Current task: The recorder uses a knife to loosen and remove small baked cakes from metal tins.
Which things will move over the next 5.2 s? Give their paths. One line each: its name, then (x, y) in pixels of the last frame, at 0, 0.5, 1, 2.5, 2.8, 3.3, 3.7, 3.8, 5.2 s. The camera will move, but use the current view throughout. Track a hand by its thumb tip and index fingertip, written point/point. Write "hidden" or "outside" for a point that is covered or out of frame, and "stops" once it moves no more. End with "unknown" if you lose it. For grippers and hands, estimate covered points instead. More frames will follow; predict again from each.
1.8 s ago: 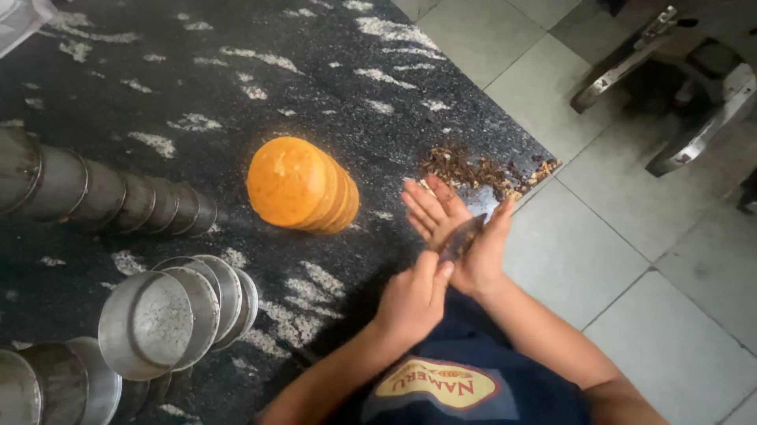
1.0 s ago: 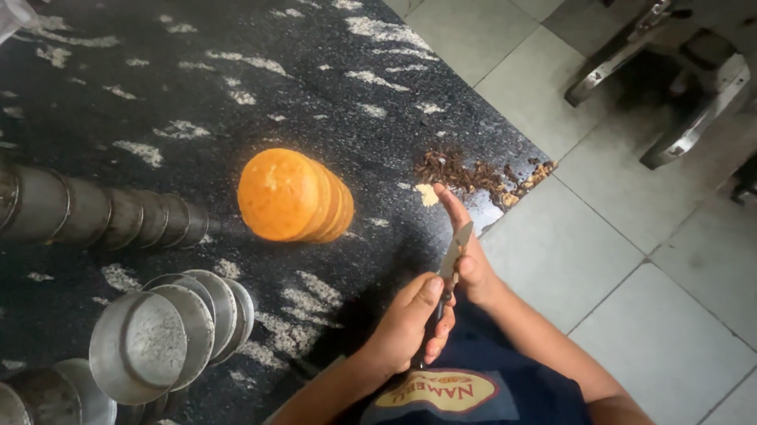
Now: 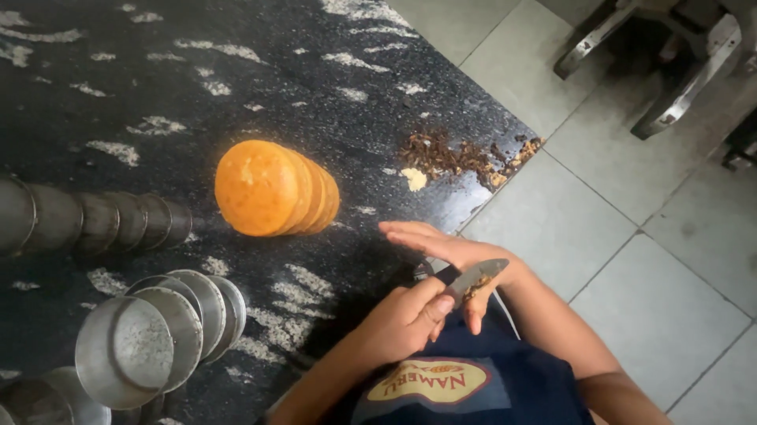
small black-handled knife: (459, 289) (462, 299) (409, 260) (387, 246) (377, 244) (413, 251) (383, 237) (401, 239) (419, 251)
left hand: (448, 299)/(449, 308) (447, 311)/(445, 319) (395, 258)/(414, 276) (385, 256)/(390, 217) (379, 263)/(362, 220) (405, 281)/(401, 232) (381, 267)/(368, 220) (399, 271)/(389, 223) (413, 287)/(406, 231)
right hand: (481, 335)/(391, 237) (448, 286)/(412, 209) (412, 259)/(414, 226) (416, 290)/(399, 276) (441, 288)/(415, 239) (450, 301)/(425, 303) (479, 285)/(461, 265) (472, 281)/(450, 260) (450, 301)/(399, 234)

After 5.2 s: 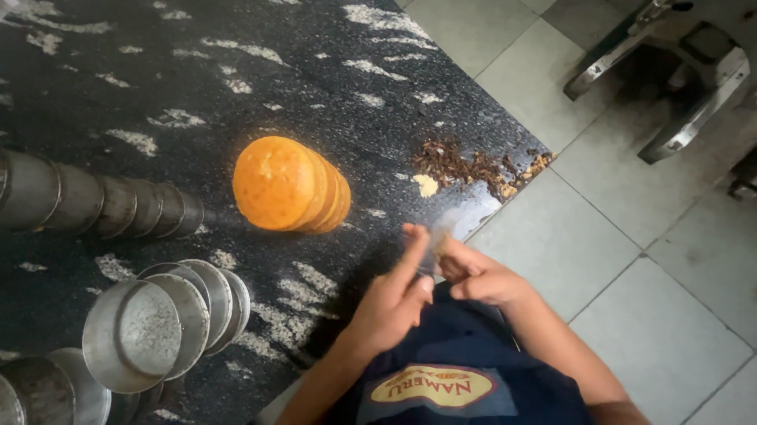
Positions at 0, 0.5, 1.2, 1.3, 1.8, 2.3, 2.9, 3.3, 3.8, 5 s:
small black-handled knife: (433, 250) (393, 253) (392, 212) (411, 217) (443, 244) (508, 193) (524, 173) (512, 222) (528, 206) (522, 244)
left hand: (425, 284)/(421, 230) (391, 265)/(385, 230) (403, 238)/(377, 199) (421, 252)/(395, 209) (433, 261)/(419, 230) (418, 257)/(404, 229) (415, 257)/(400, 231) (423, 248)/(408, 222) (425, 249)/(410, 223) (430, 253)/(417, 230)
right hand: (461, 301)/(415, 232) (442, 305)/(425, 300) (426, 246)/(402, 242) (420, 250)/(405, 240) (453, 265)/(455, 248) (523, 208)/(523, 194) (529, 170)/(519, 188) (515, 218)/(510, 235) (532, 216)/(527, 201) (528, 241)/(514, 251)

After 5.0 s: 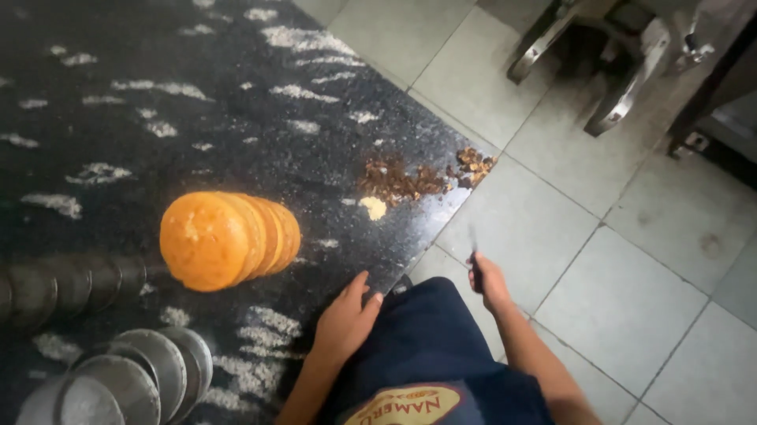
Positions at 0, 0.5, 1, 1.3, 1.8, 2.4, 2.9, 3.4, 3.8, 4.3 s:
small black-handled knife: (474, 256) (476, 247) (441, 280) (402, 306) (130, 336) (152, 337) (118, 333) (255, 321) (266, 337) (265, 389)
stack of empty silver tins: (116, 387) (116, 387) (116, 387) (116, 387) (112, 406) (117, 404) (60, 406) (63, 394) stops
left hand: (377, 296)/(362, 272) (363, 318)/(350, 296) outside/(237, 394) outside outside/(133, 403) outside/(141, 397) outside/(87, 402) outside outside outside
right hand: (479, 253)/(468, 264) (477, 233)/(477, 252) (437, 281)/(450, 288) (408, 325)/(420, 318) (157, 367)/(132, 340) (178, 365)/(169, 356) (136, 354)/(126, 349) (261, 331)/(264, 329) (278, 349)/(280, 336) (276, 403)/(271, 390)

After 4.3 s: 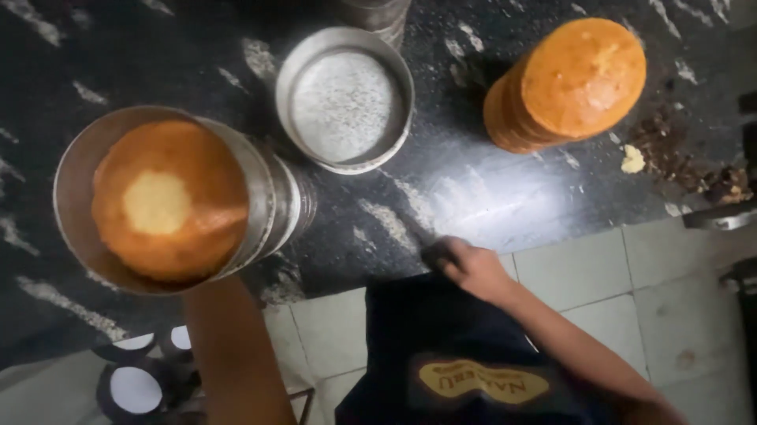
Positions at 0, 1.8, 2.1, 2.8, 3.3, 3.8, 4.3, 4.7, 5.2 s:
small black-handled knife: (435, 242) (606, 270) (637, 271) (639, 305) (615, 274) (567, 333) (609, 336) (538, 282) (559, 283)
round silver cake tin: (160, 198) (93, 236) (212, 236) (478, 238) (469, 228) (475, 240) (488, 250) (464, 280) (481, 269)
small golden cake with pale center: (168, 201) (52, 280) (188, 266) (477, 234) (469, 226) (491, 249) hidden hidden hidden
left hand: (151, 228)/(168, 209) (13, 319)/(58, 274) unknown
right hand: (441, 262)/(436, 247) (558, 260)/(571, 238) (594, 276)/(598, 258) (605, 289)/(596, 291) (570, 274)/(582, 266) (524, 307)/(528, 290) (521, 261)/(527, 235) (491, 234)/(488, 219) (503, 231)/(505, 214)

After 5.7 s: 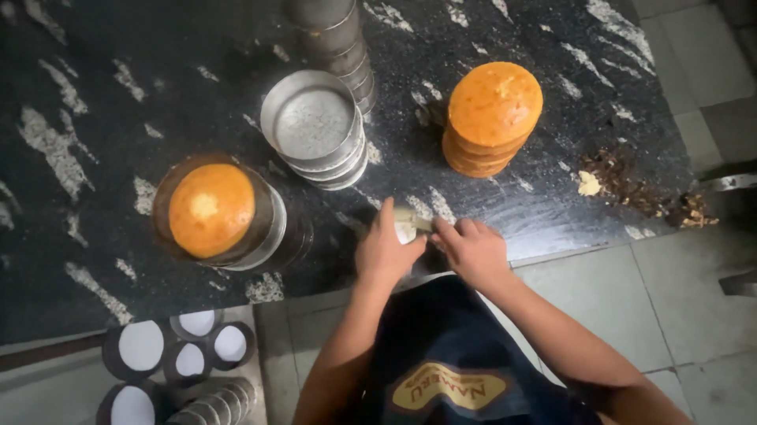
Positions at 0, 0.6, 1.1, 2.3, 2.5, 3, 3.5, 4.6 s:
small black-handled knife: (423, 224) (482, 219) (486, 218) (486, 218) (486, 218) (486, 218) hidden (492, 233)
round silver cake tin: (405, 227) (390, 254) (387, 232) (319, 251) (339, 253) (318, 99) (288, 93) (279, 107)
left hand: (422, 242)/(388, 200) (392, 293)/(360, 261) (383, 256)/(380, 237) (266, 298)/(292, 258) (281, 293)/(310, 257) (268, 259)/(268, 242) (239, 284)/(249, 272) (187, 249)/(184, 244)
right hand: (436, 236)/(438, 219) (475, 228)/(485, 219) (417, 210)/(406, 197) (426, 209)/(418, 186) (398, 220)/(395, 190) (375, 106)/(369, 104) (338, 86)/(339, 94) (513, 235)/(509, 220)

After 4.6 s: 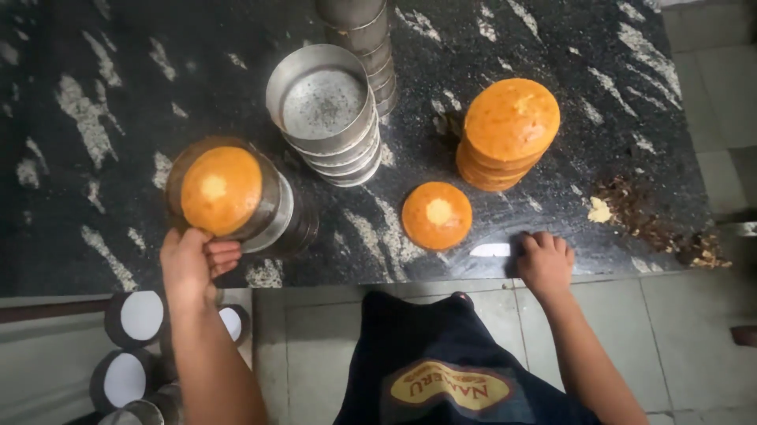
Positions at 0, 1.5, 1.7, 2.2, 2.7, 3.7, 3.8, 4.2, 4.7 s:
small black-handled knife: (506, 249) (531, 254) (534, 247) (501, 248) (413, 241) (374, 219) (377, 217) (356, 226) (371, 219)
dark metal tin with cake: (221, 191) (149, 223) (292, 241) (336, 236) (339, 226) (349, 233) (348, 241) (344, 231) (343, 238)
left hand: (202, 232)/(199, 226) (153, 284)/(153, 263) (266, 288)/(261, 269) (336, 248)/(305, 231) (337, 223)/(328, 201) (363, 260)/(332, 224) (362, 275)/(330, 245) (370, 237)/(337, 197) (367, 264)/(333, 233)
right hand: (526, 253)/(523, 237) (535, 271)/(540, 262) (535, 267)/(539, 262) (502, 266)/(505, 256) (430, 260)/(429, 241) (394, 233)/(392, 213) (394, 232)/(391, 213) (391, 243)/(377, 220) (390, 235)/(388, 218)

